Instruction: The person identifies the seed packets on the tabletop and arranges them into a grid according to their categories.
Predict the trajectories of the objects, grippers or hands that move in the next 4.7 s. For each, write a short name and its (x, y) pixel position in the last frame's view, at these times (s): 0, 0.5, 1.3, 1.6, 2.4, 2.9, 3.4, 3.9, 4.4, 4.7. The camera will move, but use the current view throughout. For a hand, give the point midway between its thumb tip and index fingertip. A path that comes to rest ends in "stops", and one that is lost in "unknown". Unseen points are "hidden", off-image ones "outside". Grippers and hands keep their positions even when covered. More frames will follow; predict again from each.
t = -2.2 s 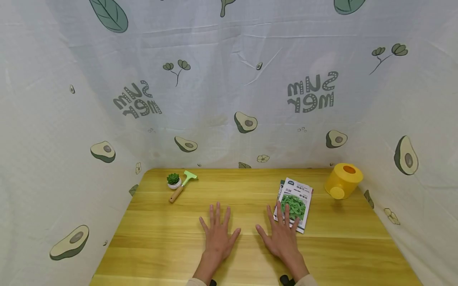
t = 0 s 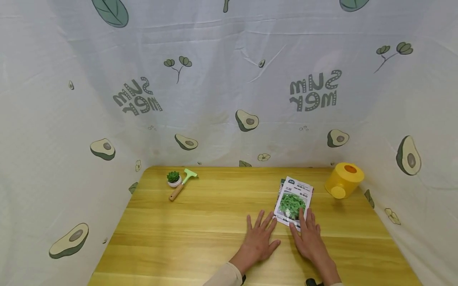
white seed packet with green leaves: (292, 205) (291, 206) (288, 208) (287, 209) (283, 210) (276, 213) (273, 213) (267, 215) (263, 217) (262, 217)
left hand: (288, 231) (287, 231) (286, 235) (286, 233) (282, 228) (277, 232) (279, 228) (276, 231) stops

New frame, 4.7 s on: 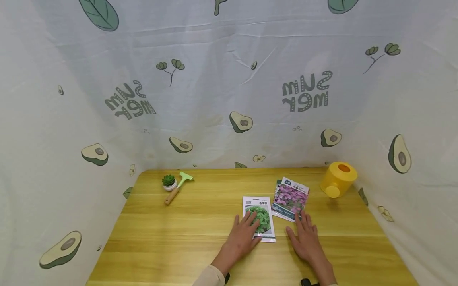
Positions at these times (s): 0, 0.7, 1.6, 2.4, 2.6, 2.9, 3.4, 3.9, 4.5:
white seed packet with green leaves: (258, 218) (254, 221) (247, 225) (243, 228) (243, 229) (242, 229) (240, 231) (235, 234) (231, 237)
left hand: (270, 231) (267, 231) (261, 233) (257, 232) (257, 230) (257, 233) (254, 236) (250, 241) (245, 244)

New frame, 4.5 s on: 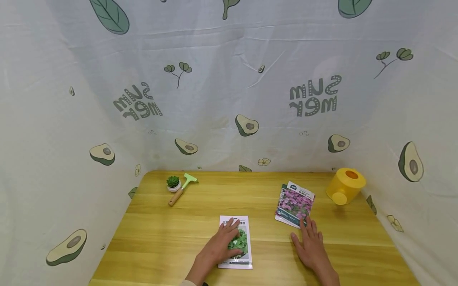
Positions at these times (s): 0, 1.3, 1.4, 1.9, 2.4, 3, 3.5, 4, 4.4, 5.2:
right hand: (305, 227) (306, 227) (306, 228) (306, 228) (305, 229) (306, 228) (304, 215) stops

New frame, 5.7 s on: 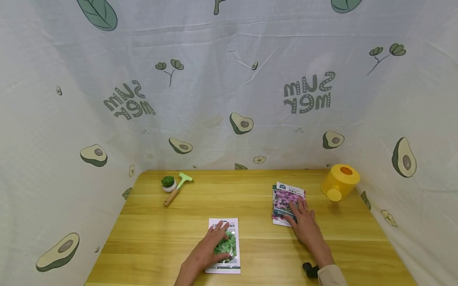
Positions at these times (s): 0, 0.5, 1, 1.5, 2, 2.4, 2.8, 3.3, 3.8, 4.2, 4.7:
seed packet with purple flowers: (289, 203) (288, 201) (293, 201) (297, 201) (292, 201) (288, 201) (288, 201) (285, 202) (282, 203) (276, 209) (276, 208)
white seed packet with pink blossoms: hidden hidden hidden hidden hidden (304, 199) (304, 199) (302, 199) (300, 202) (298, 203) (295, 203)
left hand: (238, 252) (239, 252) (239, 252) (238, 253) (238, 253) (240, 247) (239, 242) (240, 248) (240, 244) stops
right hand: (297, 211) (295, 213) (296, 211) (299, 211) (296, 214) (296, 213) (294, 214) (293, 215) (290, 216) (286, 222) (285, 217)

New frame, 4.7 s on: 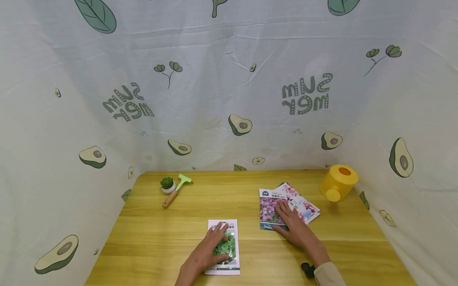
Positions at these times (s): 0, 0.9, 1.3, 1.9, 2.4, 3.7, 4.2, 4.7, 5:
seed packet with purple flowers: (275, 209) (273, 216) (272, 218) (271, 220) (271, 222) (266, 228) (264, 231) stops
right hand: (284, 217) (283, 219) (282, 219) (280, 223) (279, 225) (274, 231) (272, 233) (271, 236) (270, 237)

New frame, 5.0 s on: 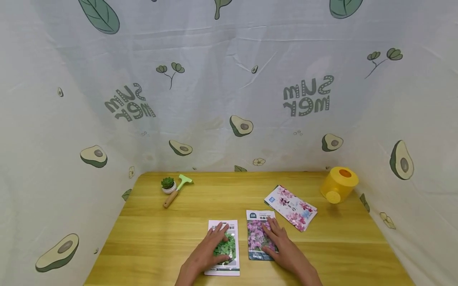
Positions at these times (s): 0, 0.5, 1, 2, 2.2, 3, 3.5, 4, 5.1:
seed packet with purple flowers: (263, 235) (262, 238) (261, 240) (261, 244) stops
left hand: (238, 243) (239, 243) (240, 246) (240, 250) (240, 247) (239, 253) (240, 246) (239, 254) (240, 252)
right hand: (270, 239) (270, 241) (269, 244) (268, 249) (268, 249) (268, 251) (267, 252) (268, 250) (293, 221)

